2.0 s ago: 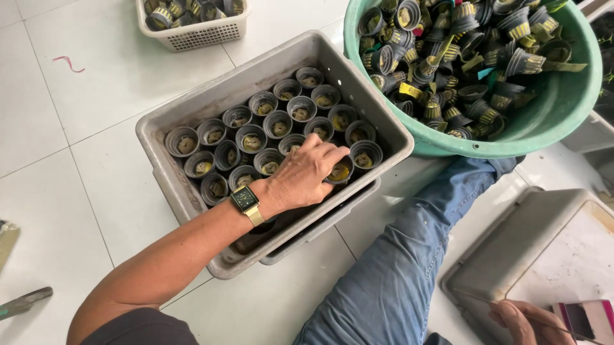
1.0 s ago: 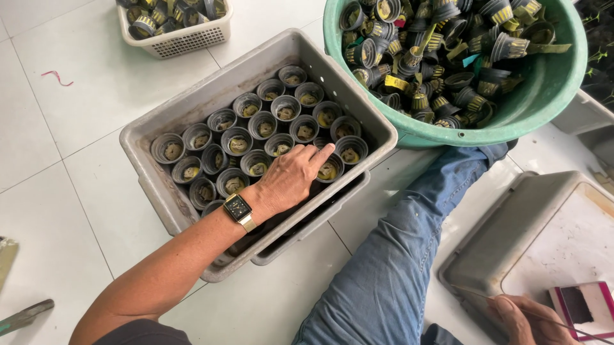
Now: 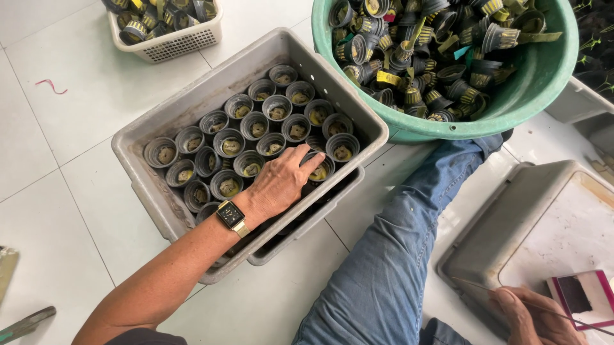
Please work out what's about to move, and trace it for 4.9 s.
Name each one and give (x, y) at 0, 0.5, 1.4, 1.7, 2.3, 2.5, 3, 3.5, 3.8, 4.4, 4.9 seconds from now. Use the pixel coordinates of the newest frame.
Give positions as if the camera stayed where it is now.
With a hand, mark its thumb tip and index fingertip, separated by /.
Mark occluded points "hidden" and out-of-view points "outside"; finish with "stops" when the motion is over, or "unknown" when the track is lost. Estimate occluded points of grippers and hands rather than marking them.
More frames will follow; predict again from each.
thin wooden stick: (535, 307) (535, 312) (535, 310) (539, 313) (537, 312) (537, 311) (488, 304) (497, 306) (502, 307) outside outside
black net pot with cloth wick: (482, 73) (482, 73) (482, 73) (482, 73) (482, 73) (482, 73) (482, 73) (478, 53) (525, 67) outside outside
left hand: (302, 174)/(320, 151) (313, 158)/(330, 139) (287, 154)/(305, 143) (289, 153)/(299, 150) (289, 150)/(296, 148) (302, 138)/(311, 127) (455, 96)/(464, 88) (481, 57)/(472, 44) (532, 60)/(523, 54) outside outside
right hand: (505, 292)/(510, 299) (505, 294)/(508, 301) (509, 294)/(512, 300) (511, 297)/(515, 302) (512, 296)/(514, 303) (505, 293)/(509, 296) (462, 281)/(471, 282) (426, 277)/(437, 281) (476, 286)/(486, 284) outside outside

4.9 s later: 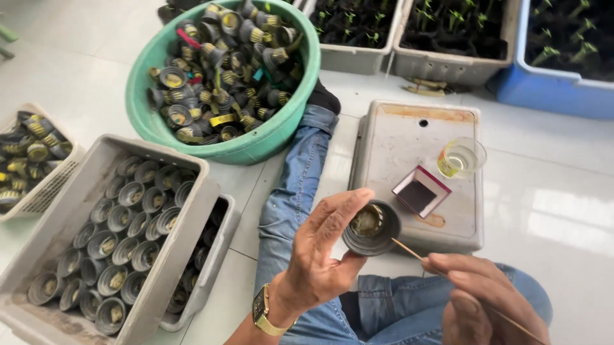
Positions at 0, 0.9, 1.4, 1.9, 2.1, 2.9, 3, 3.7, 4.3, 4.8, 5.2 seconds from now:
thin wooden stick: (475, 296) (487, 284) (482, 284) (471, 259) (469, 251) (473, 251) (465, 249) (474, 256) (471, 258) (471, 256) (462, 228)
black net pot with cloth wick: (370, 227) (361, 214) (363, 223) (366, 223) (366, 220) (367, 217) (368, 216) (368, 218) (368, 218) stops
left hand: (363, 243)/(364, 193) (350, 216)/(361, 182) (352, 223)/(364, 176) (361, 232)/(371, 193) (363, 229)/(369, 189) (361, 225)/(367, 187) (363, 225)/(368, 188) (361, 222)/(364, 181) (362, 222)/(368, 182) (367, 225)/(372, 184) (375, 234)/(379, 199)
right hand: (457, 289)/(451, 274) (442, 266)/(440, 258) (435, 264)/(435, 253) (419, 248)/(418, 237) (417, 240)/(417, 232) (422, 239)/(422, 234) (416, 238)/(419, 230) (429, 239)/(431, 231) (439, 243)/(437, 235) (431, 239)/(431, 230) (424, 229)/(420, 221)

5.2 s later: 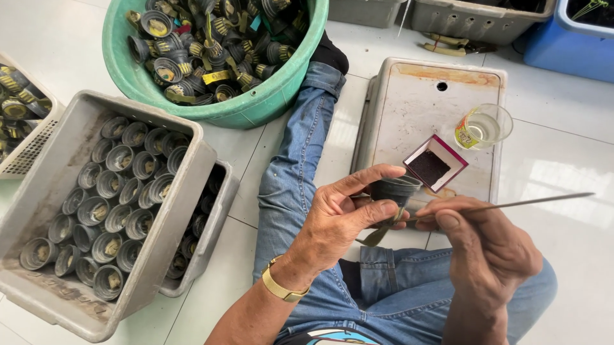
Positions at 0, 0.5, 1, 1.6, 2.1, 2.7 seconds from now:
thin wooden stick: (494, 207) (507, 232) (503, 225) (510, 226) (498, 229) (503, 235)
left hand: (393, 210)/(399, 171) (384, 202)/(390, 156) (392, 210)/(392, 168) (378, 205)/(383, 154) (390, 208)/(395, 167) (390, 207)/(391, 167)
right hand: (448, 207)/(444, 198) (464, 217)/(466, 206) (448, 217)/(446, 214) (482, 220)/(475, 208) (443, 218)/(446, 209) (451, 216)/(454, 207)

